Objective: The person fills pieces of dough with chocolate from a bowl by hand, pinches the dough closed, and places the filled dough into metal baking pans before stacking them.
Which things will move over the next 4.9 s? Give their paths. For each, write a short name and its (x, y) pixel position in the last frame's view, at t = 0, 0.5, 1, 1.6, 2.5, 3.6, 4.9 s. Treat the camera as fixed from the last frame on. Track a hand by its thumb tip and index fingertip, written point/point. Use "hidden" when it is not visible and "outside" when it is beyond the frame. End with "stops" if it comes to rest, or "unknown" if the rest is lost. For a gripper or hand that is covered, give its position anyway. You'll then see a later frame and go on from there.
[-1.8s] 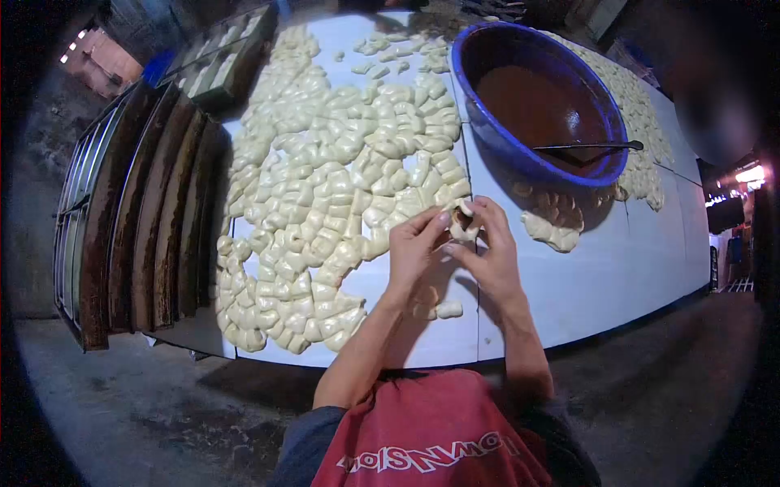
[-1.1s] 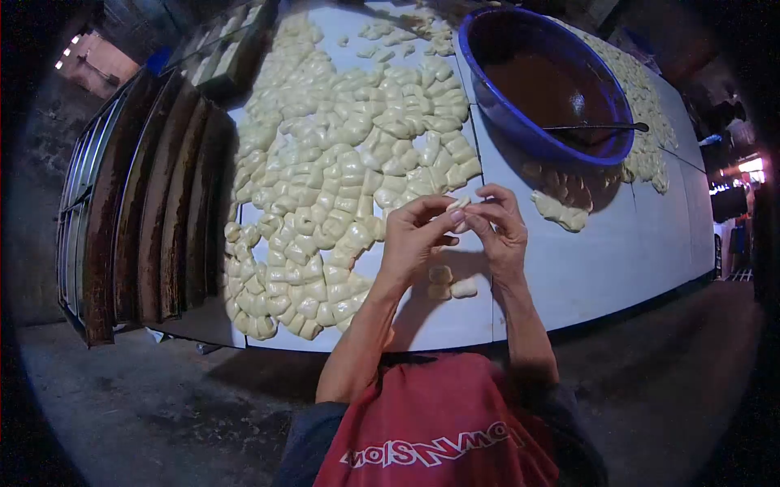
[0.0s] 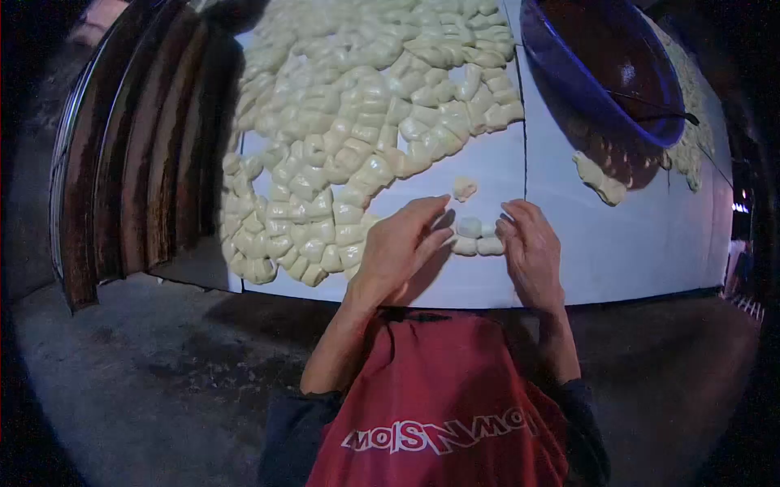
small dough piece: hidden (372, 231) (384, 229) (404, 236) (538, 199) (595, 85) (507, 170)
left hand: (444, 231)/(439, 202) (359, 250)/(323, 207) (378, 249)/(371, 209) (397, 258)/(389, 227) (531, 197)/(509, 141) (566, 199)/(559, 180) (512, 147)/(510, 142)
right hand: (500, 227)/(505, 212) (379, 235)/(380, 225) (383, 239)/(391, 221) (405, 249)/(404, 234) (526, 207)/(529, 191) (590, 84)/(586, 85) (510, 190)/(510, 165)

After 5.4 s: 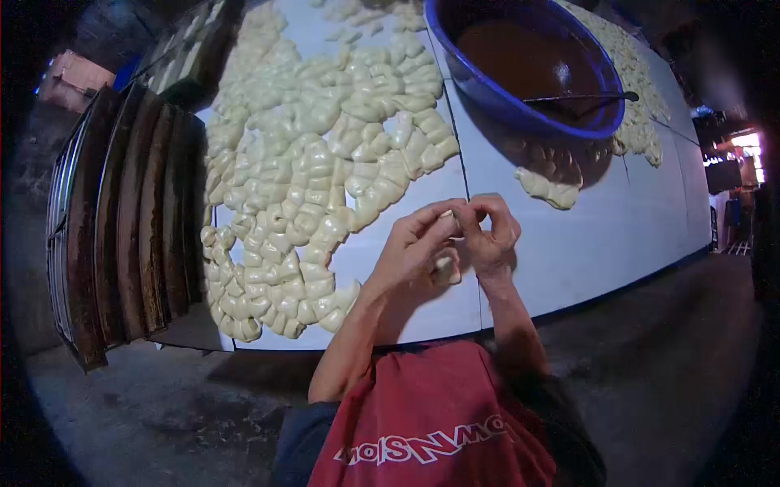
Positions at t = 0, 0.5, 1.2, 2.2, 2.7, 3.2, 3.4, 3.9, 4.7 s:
small dough piece: (451, 217) (488, 262) (472, 270) stops
small dough piece: hidden hidden (343, 295) (370, 298) (415, 258) (503, 211) (530, 181) (523, 107) (497, 165)
left hand: (453, 222)/(462, 206) (433, 234)/(431, 220) (321, 308)/(316, 295) (359, 314)/(360, 297) (399, 303)/(366, 249) (503, 222)/(469, 164) (538, 185)/(509, 136) (497, 188)/(491, 173) (471, 167)/(472, 163)
right hand: (457, 209)/(466, 203) (489, 269)/(488, 259) (356, 313)/(364, 289) (363, 313)/(368, 302) (425, 259)/(415, 237) (487, 224)/(490, 210) (536, 183)/(528, 169) (518, 113)/(514, 110) (505, 171)/(503, 153)

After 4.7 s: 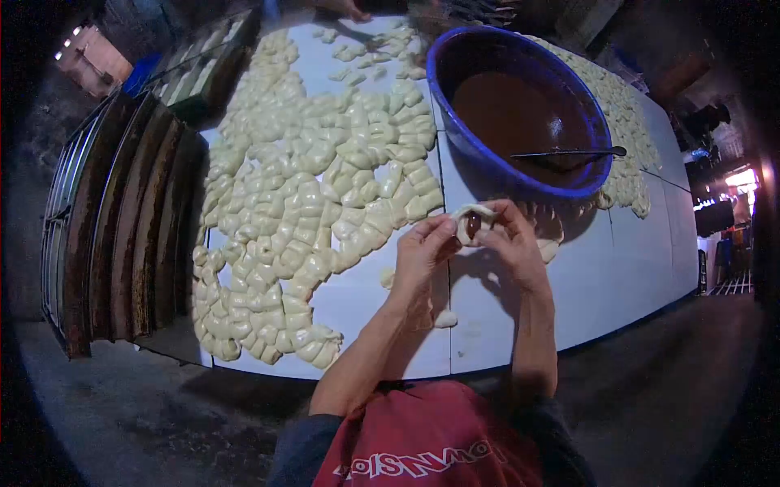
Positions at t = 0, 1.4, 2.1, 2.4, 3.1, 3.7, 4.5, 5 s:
small dough piece: (473, 224) (435, 277) (441, 311) (442, 308) stops
small dough piece: hidden hidden hidden hidden (337, 341) (339, 347) (391, 311) (416, 297)
left hand: (450, 224)/(452, 218) (432, 274)/(438, 269) (427, 334)/(432, 304) (340, 330)/(324, 292) (310, 352)/(293, 319) (329, 358)/(321, 342) (343, 360)/(326, 322) (399, 311)/(394, 285)
right hand: (480, 230)/(480, 212) (440, 280)/(446, 268) (444, 323)/(443, 301) (390, 332)/(394, 319) (331, 356)/(329, 336) (332, 354)/(332, 341) (393, 330)/(377, 298) (414, 298)/(418, 284)

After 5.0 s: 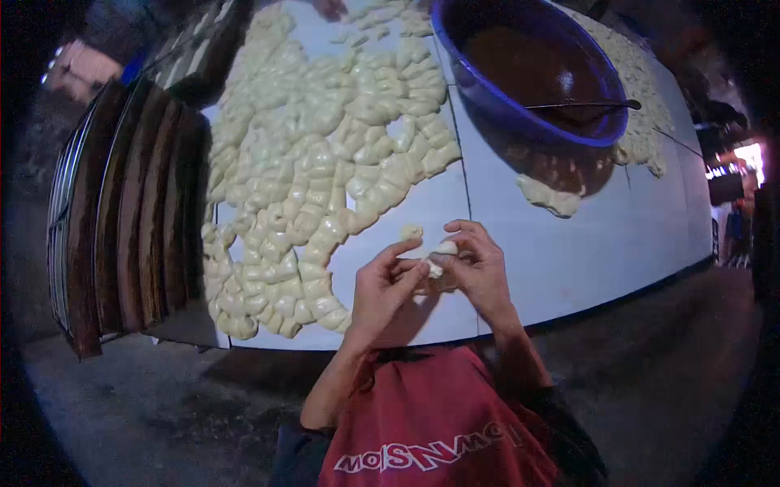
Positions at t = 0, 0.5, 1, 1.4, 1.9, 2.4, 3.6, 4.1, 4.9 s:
small dough piece: (441, 252) (522, 191) (531, 118) (551, 111) (483, 194) (470, 201) (493, 267) stops
left hand: (425, 267)/(417, 240) (552, 213)/(514, 148) (499, 217)/(492, 200) (528, 176)/(524, 167) (477, 192)/(476, 184) (468, 200)/(467, 189) (310, 268)/(306, 253) (343, 331)/(336, 291) (358, 327)/(357, 307)
right hand: (439, 254)/(443, 238) (561, 166)/(550, 157) (532, 117)/(530, 115) (562, 81)/(555, 83) (484, 209)/(491, 180) (471, 229)/(472, 208) (495, 260)/(497, 254) (367, 330)/(370, 313) (364, 330)/(365, 324)

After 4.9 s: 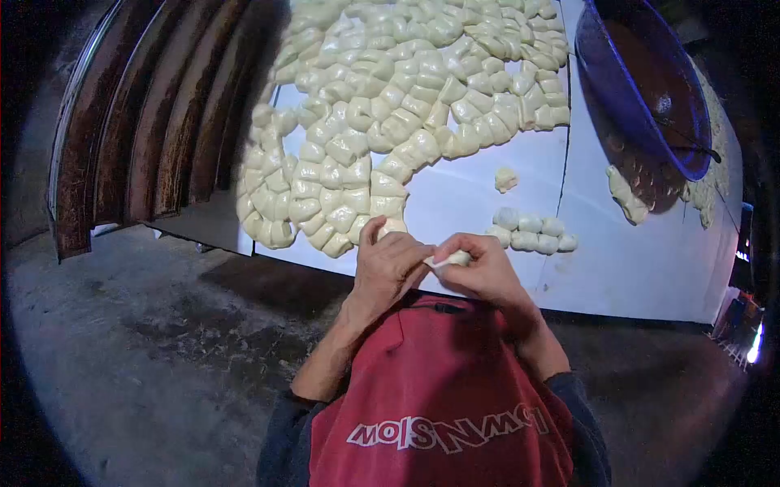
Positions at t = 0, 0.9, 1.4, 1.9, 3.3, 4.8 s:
small dough piece: (451, 258) (591, 220) (686, 135) (664, 111) (613, 157) (580, 229)
left hand: (426, 264)/(435, 242) (587, 220)/(575, 155) (634, 209)/(633, 173) (618, 192)/(611, 174) (612, 157)/(609, 150) (516, 261)/(528, 201)
right hand: (438, 270)/(439, 263) (568, 224)/(578, 201) (697, 134)/(689, 128) (663, 105)/(656, 108) (608, 171)/(618, 158) (557, 270)/(575, 211)

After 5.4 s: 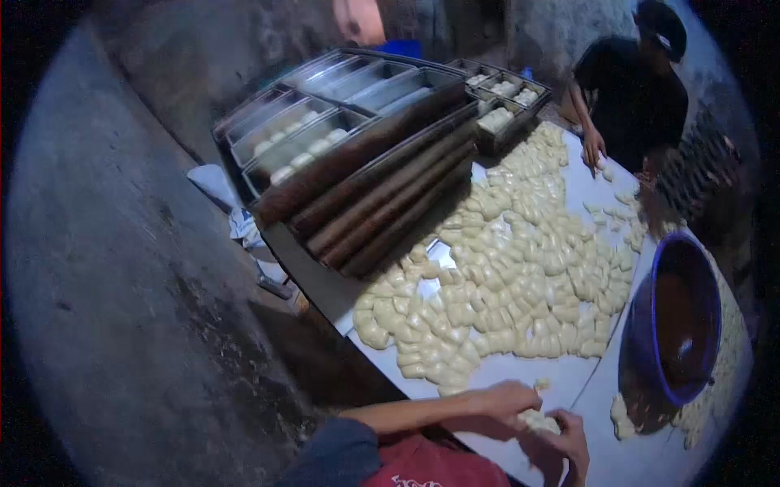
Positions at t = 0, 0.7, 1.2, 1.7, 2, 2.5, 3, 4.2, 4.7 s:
cluster of filled dough buns: (537, 422) (228, 96) (267, 123) (261, 121) hidden hidden hidden hidden hidden
small dough piece: hidden hidden hidden hidden (445, 353) (472, 382) (486, 386) (547, 394) (579, 424)
left hand: (523, 427)/(532, 410) (237, 112)/(234, 98) (264, 139)/(258, 133) (226, 124)/(231, 114) (185, 229)/(188, 211) (450, 366)/(465, 357) (462, 387)/(476, 374) (523, 390)/(529, 383) (510, 378)/(526, 364)
right hand: (533, 435)/(546, 419) (250, 100)/(253, 83) (286, 109)/(290, 108) (301, 70)/(301, 70) (514, 285)/(524, 273) (455, 399)/(470, 387) (482, 402)/(497, 385) (535, 395)/(540, 386) (587, 428)/(584, 412)

